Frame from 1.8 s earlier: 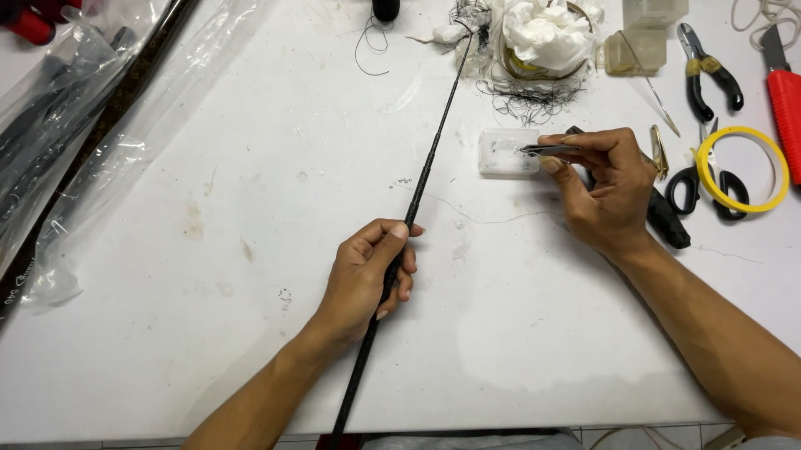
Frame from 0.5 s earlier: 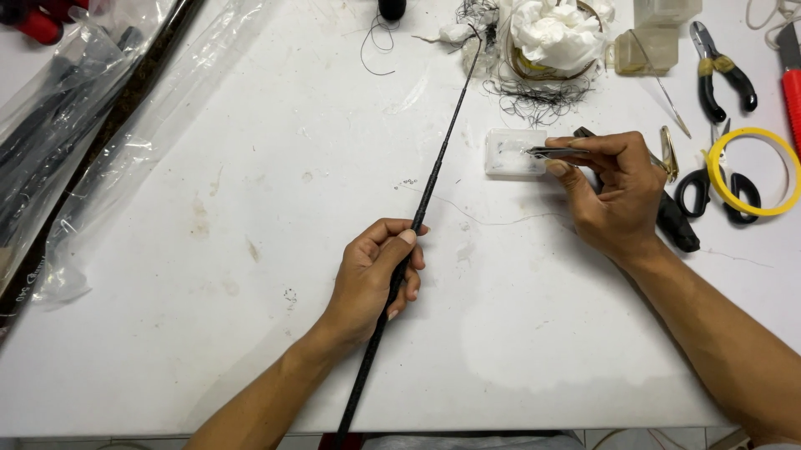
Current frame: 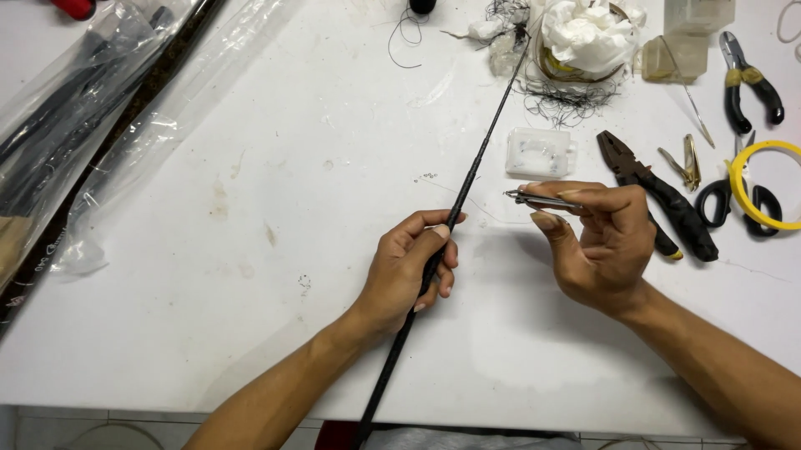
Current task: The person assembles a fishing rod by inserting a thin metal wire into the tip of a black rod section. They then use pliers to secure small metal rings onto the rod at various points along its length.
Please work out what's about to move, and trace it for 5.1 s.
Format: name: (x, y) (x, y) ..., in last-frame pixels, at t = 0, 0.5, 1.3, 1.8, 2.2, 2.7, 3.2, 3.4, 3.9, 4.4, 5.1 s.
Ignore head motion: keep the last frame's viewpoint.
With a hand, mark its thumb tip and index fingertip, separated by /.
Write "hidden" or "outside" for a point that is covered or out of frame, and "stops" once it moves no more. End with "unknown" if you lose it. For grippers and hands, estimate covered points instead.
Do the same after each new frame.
black telescopic fishing rod: (446, 233) (469, 242) (472, 236) stops
silver nail clipper: (543, 200) (535, 216) (526, 217) (525, 222) (522, 221) (522, 221) (519, 224) stops
left hand: (444, 229)/(463, 220) (472, 226)/(492, 222) (473, 223)/(495, 221) (474, 223)/(497, 222) (471, 226)/(492, 224) stops
right hand: (540, 217)/(574, 202) (527, 227)/(554, 211) (521, 233)/(548, 214) (515, 237)/(543, 219) (515, 239)/(542, 222) (515, 238)/(541, 221) (513, 241)/(539, 226) stops

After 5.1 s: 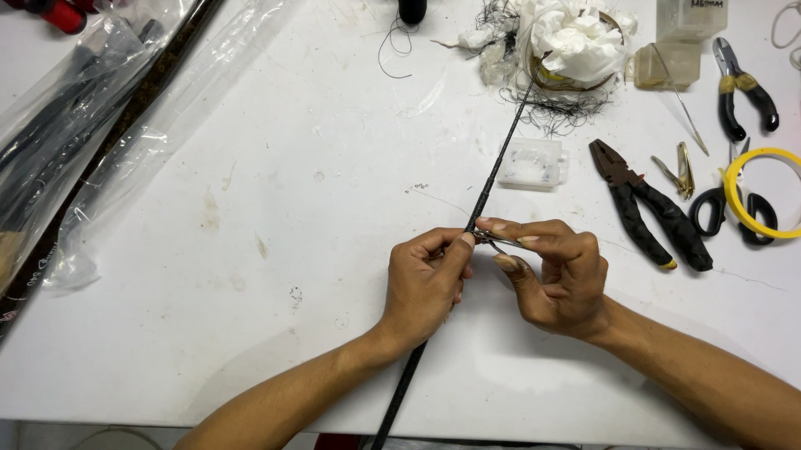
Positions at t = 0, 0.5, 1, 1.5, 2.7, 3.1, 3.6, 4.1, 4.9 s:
black telescopic fishing rod: (462, 247) (462, 248) (462, 247) (462, 247) (462, 248) (461, 248) (461, 248) (462, 249) (434, 243)
left hand: (466, 238)/(480, 236) (466, 238)/(480, 239) (466, 238)/(480, 239) (465, 240)/(479, 241) (464, 240)/(479, 241) (465, 239)/(479, 240) (465, 240)/(480, 239) (464, 241)/(484, 238) (436, 228)/(462, 230)
right hand: (502, 258)/(525, 244) (499, 257)/(522, 244) (498, 256)/(520, 243) (502, 258)/(530, 241) (502, 257)/(526, 241) (500, 259)/(526, 241) (500, 258)/(527, 240) (505, 256)/(539, 230) (507, 254)/(537, 223)

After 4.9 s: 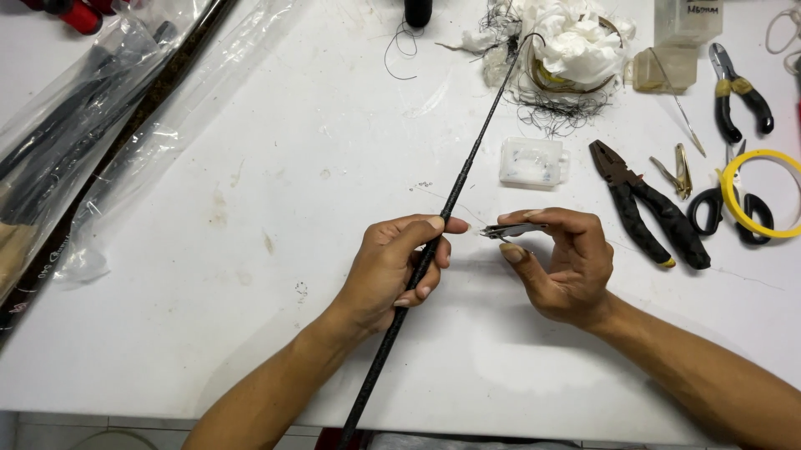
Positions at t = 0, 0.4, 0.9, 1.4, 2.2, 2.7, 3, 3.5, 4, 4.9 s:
black telescopic fishing rod: (437, 238) (433, 240) (424, 233) (434, 241) (435, 238) (434, 239) (433, 239) (424, 236) (391, 231) (384, 232)
silver nail clipper: (512, 230) (508, 230) (500, 225) (504, 225) (501, 226) (500, 226) (500, 226) (500, 226) (468, 197) (448, 176)
left hand: (439, 223)/(465, 226) (433, 228)/(462, 233) (429, 218)/(449, 217) (440, 228)/(459, 226) (438, 226)/(458, 228) (438, 225)/(458, 229) (437, 225)/(457, 229) (428, 222)/(449, 223) (394, 206)/(416, 201) (389, 204)/(410, 199)
right hand: (508, 249)/(537, 218) (503, 248)/(529, 217) (498, 242)/(520, 210) (498, 242)/(519, 212) (497, 242)/(517, 212) (497, 243)/(516, 212) (497, 242)/(516, 212) (497, 242)/(518, 211) (467, 215)/(479, 187) (444, 187)/(463, 170)

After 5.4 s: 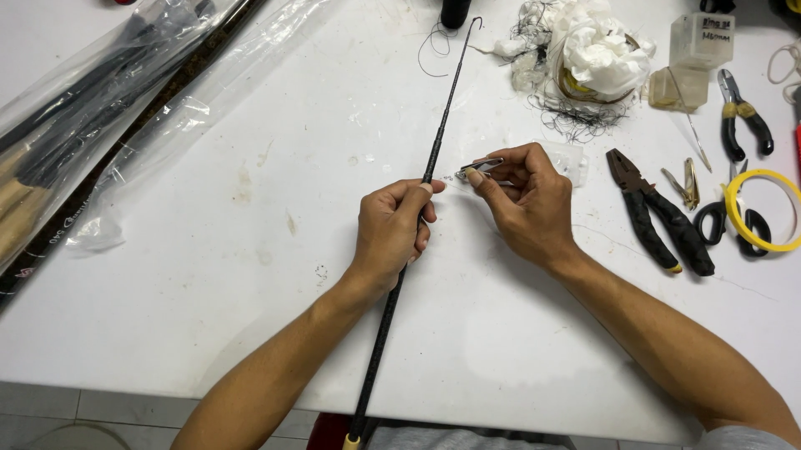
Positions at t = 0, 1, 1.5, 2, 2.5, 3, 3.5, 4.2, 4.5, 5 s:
black telescopic fishing rod: (417, 217) (417, 219) (436, 226) (471, 246) (471, 243) (471, 241) (473, 244) (484, 260) (486, 259) (479, 263)
silver nail clipper: (479, 167) (481, 167) (532, 162) (607, 168) (596, 165) (595, 166) (600, 166) (575, 203) (540, 198) (523, 207)
left hand: (425, 191)/(443, 188) (427, 192)/(444, 189) (444, 206)/(462, 204) (480, 232)/(496, 238) (479, 231)/(496, 238) (479, 231)/(497, 236) (480, 234)/(488, 217) (488, 260)/(497, 234) (479, 236)/(500, 241) (480, 227)/(494, 248)
right hand: (475, 176)/(495, 161) (479, 174)/(494, 162) (532, 171)/(551, 155) (600, 176)/(624, 168) (589, 173)/(614, 165) (587, 174)/(613, 165) (591, 174)/(618, 166) (569, 216)/(595, 197) (537, 212)/(557, 191) (521, 220)/(537, 199)

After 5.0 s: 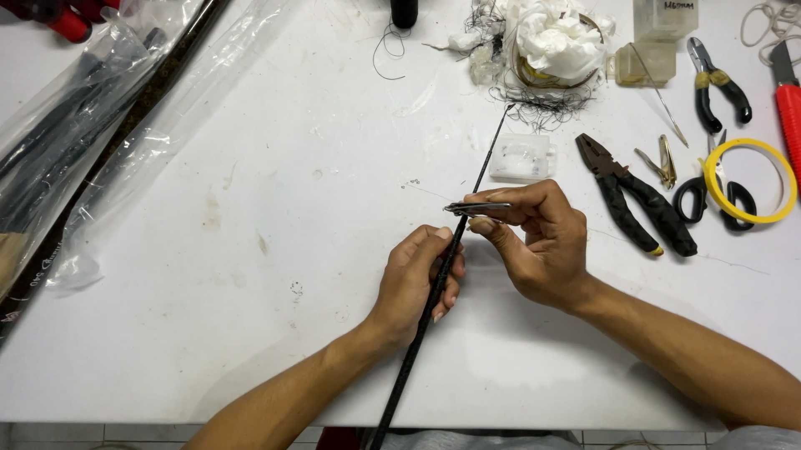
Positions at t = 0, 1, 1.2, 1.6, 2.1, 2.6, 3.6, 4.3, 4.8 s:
silver nail clipper: (478, 207) (490, 231) (489, 233) (486, 233) stops
right hand: (478, 220)/(491, 198) (485, 245)/(504, 227) (482, 250)/(501, 230) (480, 251)/(499, 234) stops

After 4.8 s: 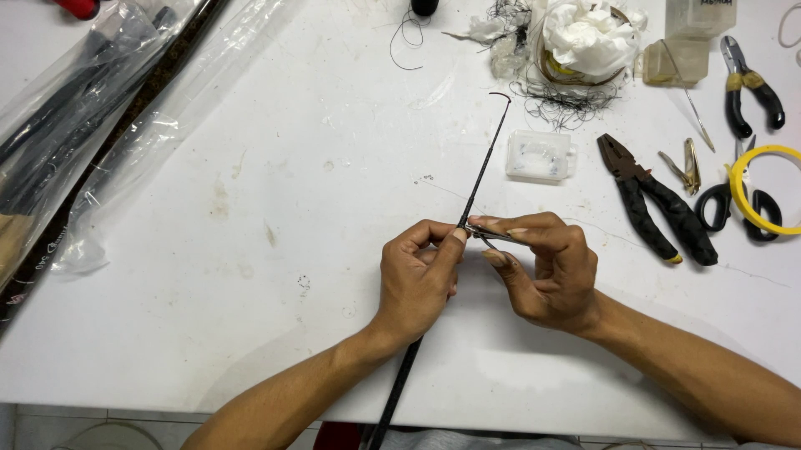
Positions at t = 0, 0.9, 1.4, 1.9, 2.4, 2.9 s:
black telescopic fishing rod: (449, 257) (449, 259) (448, 258) (448, 258) (445, 260) (418, 245)
silver nail clipper: (497, 235) (495, 235) (503, 232) (505, 227) (514, 216) (506, 213)
left hand: (455, 237)/(466, 240) (455, 237)/(465, 240) (455, 238)/(466, 241) (456, 235)/(467, 236) (452, 234)/(470, 232) (424, 212)/(440, 225)
right hand: (490, 252)/(512, 236) (489, 252)/(511, 235) (495, 250)/(520, 229) (497, 247)/(524, 222) (506, 236)/(533, 209) (501, 233)/(525, 208)

